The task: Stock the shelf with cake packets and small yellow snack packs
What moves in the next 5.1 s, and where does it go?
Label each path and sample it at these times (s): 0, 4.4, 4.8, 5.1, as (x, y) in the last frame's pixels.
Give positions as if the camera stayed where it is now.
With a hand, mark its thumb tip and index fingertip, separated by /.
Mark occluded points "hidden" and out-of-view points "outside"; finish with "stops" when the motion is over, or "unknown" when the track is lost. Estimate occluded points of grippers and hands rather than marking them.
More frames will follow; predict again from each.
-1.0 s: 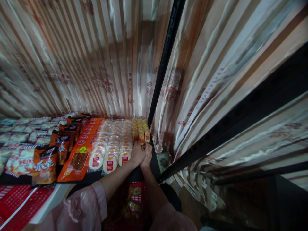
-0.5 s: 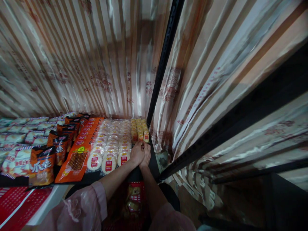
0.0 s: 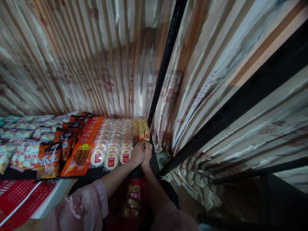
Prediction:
small yellow snack pack: (143, 146) (142, 136) stops
small yellow snack pack: hidden (129, 187) (131, 183) (132, 180)
left hand: (142, 148)/(145, 144) (128, 192)/(130, 185) (129, 183)/(131, 179) (130, 181)/(132, 177)
right hand: (143, 147)/(142, 142) (130, 201)/(131, 202) (135, 193)/(135, 192) (131, 192)/(136, 184)

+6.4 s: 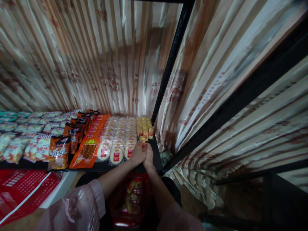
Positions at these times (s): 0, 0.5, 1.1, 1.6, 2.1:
right hand: (144, 149)/(143, 146) (143, 145)/(142, 143) (144, 146)/(142, 144) (144, 146)/(141, 143) (146, 146)/(148, 140)

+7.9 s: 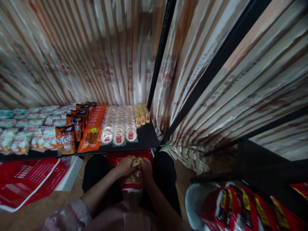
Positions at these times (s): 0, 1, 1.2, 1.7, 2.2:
small yellow snack pack: (136, 162) (143, 152) (142, 150) (142, 143) (143, 141)
left hand: (134, 168)/(136, 163) (140, 160)/(143, 150) (141, 153)/(142, 147) (142, 142)/(141, 143) unknown
right hand: (142, 162)/(142, 159) (146, 148)/(147, 146) (146, 146)/(145, 145) (146, 146)/(147, 141) (147, 141)/(147, 136)

